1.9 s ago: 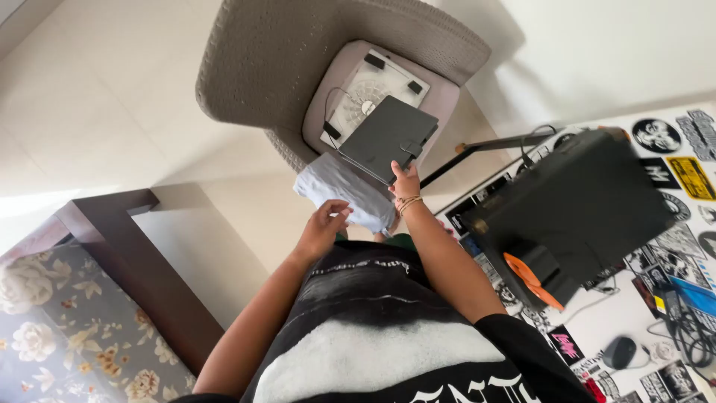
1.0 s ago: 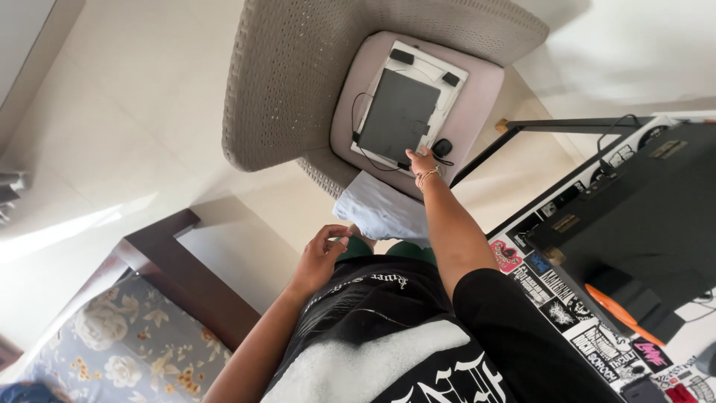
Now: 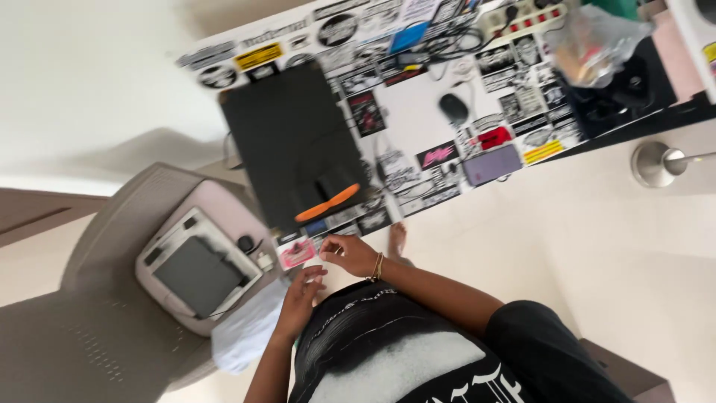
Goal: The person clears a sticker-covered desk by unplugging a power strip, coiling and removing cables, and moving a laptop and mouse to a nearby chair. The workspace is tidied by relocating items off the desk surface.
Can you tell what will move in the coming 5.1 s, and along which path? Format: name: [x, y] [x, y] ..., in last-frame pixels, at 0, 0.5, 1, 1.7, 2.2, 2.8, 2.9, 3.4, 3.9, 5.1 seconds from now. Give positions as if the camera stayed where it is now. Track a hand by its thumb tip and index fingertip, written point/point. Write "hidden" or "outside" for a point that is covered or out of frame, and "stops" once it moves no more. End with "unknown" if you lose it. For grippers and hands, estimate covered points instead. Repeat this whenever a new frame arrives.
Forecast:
small black charger with short cable: hidden outside outside outside outside outside outside outside [519, 55] [473, 75]
left hand: [319, 277]/[323, 269] [423, 212]/[422, 205] [434, 171]/[434, 165] [526, 81]/[524, 86] [520, 83]/[515, 87] [517, 84]/[513, 88] [517, 85]/[512, 88] [520, 79]/[516, 83] [513, 85]/[506, 83] [474, 89]/[468, 80]
right hand: [322, 256]/[323, 255] [455, 143]/[454, 151] [508, 90]/[507, 96] [544, 3]/outside [548, 1]/outside [543, 1]/outside [543, 5]/outside outside [512, 68]/[515, 57] [496, 75]/[490, 68]

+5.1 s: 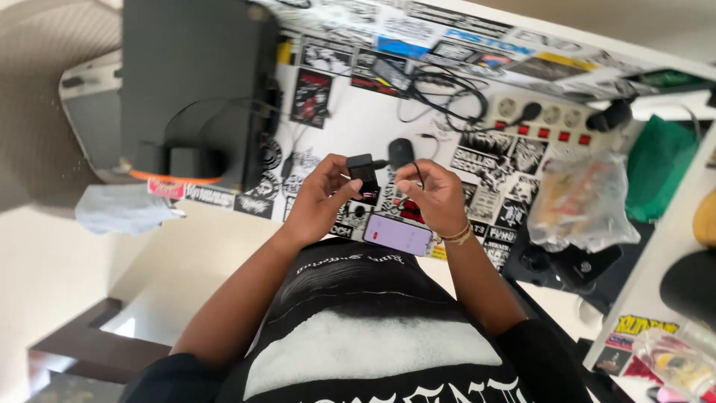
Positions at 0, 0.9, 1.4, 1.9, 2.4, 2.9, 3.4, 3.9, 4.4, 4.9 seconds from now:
small black charger with short cable: [362, 170] [57, 268] [60, 218] [105, 157] [144, 155] [106, 146] [106, 146] [106, 146] hidden hidden
left hand: [358, 183]/[360, 169] [64, 271]/[70, 252] [51, 218]/[62, 213] [101, 155]/[108, 158] [143, 166]/[138, 161] [111, 171]/[112, 163] [169, 207]/[175, 205] [275, 232]/[274, 230] [311, 218]/[318, 213] [316, 216]/[321, 211]
right hand: [397, 183]/[400, 171] [61, 267]/[64, 252] [102, 223]/[104, 221] [67, 198]/[68, 203] [54, 207]/[53, 210] [45, 202]/[48, 208] [46, 204]/[45, 203] [333, 193]/[326, 194] [465, 156]/[468, 157] [522, 104]/[524, 124]

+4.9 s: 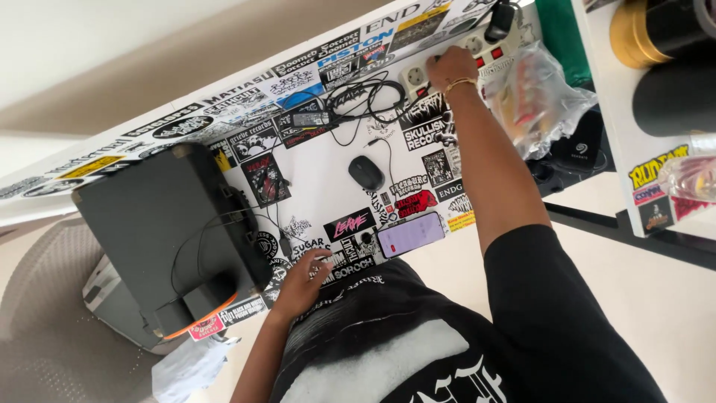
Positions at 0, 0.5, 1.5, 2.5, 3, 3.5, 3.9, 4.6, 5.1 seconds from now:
black wall adapter with long cord: [500, 21] [500, 21] [500, 21] [500, 11] [507, 12] [521, 7] outside outside outside
left hand: [331, 264]/[333, 256] [340, 252]/[341, 246] [369, 225]/[367, 214] [407, 111]/[421, 75] [405, 112]/[422, 76] outside outside outside outside
right hand: [430, 56]/[446, 69] [432, 63]/[452, 70] [431, 61]/[449, 73] [480, 4]/[498, 18] [496, 11]/[519, 10] outside/[537, 3] outside [511, 20]/[520, 19] [427, 69]/[429, 65]

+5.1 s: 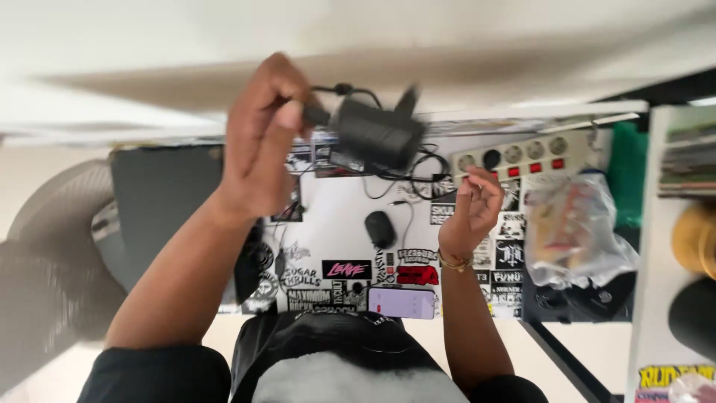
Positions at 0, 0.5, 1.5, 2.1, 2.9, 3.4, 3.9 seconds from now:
black wall adapter with long cord: [378, 133] [148, 258] [195, 208] [185, 215] stops
left hand: [291, 106]/[301, 123] [113, 216]/[103, 247] [175, 202]/[170, 190] [177, 354]/[185, 343] [234, 345]/[237, 331] [356, 290]/[361, 264] [452, 175]/[470, 150]
right hand: [468, 185]/[471, 182] [292, 238]/[293, 233] [247, 311]/[251, 300] [261, 308]/[268, 298] [292, 301]/[298, 289] [480, 155]/[495, 172] [479, 146]/[495, 158]

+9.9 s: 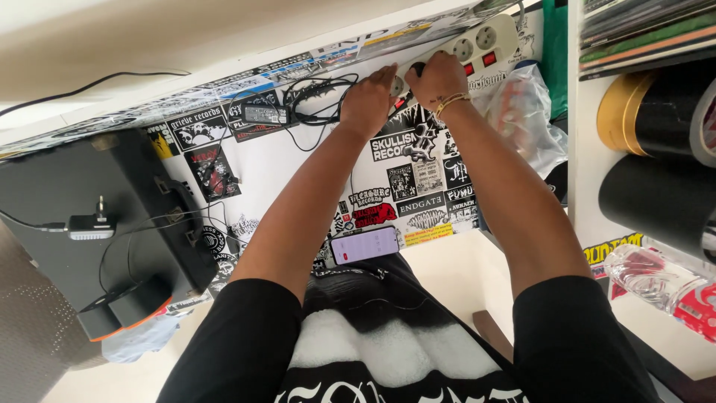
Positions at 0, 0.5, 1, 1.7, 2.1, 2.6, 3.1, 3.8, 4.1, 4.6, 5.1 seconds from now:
laptop power brick with coiled cable: [295, 106] [295, 106] [295, 106] [295, 106] [295, 106] [289, 107] [314, 107] [307, 128] [296, 151] [301, 149] [304, 147]
left hand: [395, 98]/[394, 64] [394, 99]/[394, 64] [393, 98]/[392, 65] [393, 99]/[393, 65] [392, 101]/[393, 65] [392, 94]/[390, 71] [282, 128]/[283, 109] [254, 139]/[254, 132] [201, 160]/[205, 145] [284, 169]/[289, 153] [274, 149]/[269, 140]
right hand: [411, 69]/[432, 78] [411, 70]/[427, 84] [408, 69]/[424, 84] [409, 71]/[426, 87] [412, 70]/[428, 92] [417, 69]/[435, 93] [430, 111]/[423, 130] [439, 152]/[429, 162] [430, 158]/[419, 170] [428, 160]/[415, 173] [435, 167]/[418, 174]

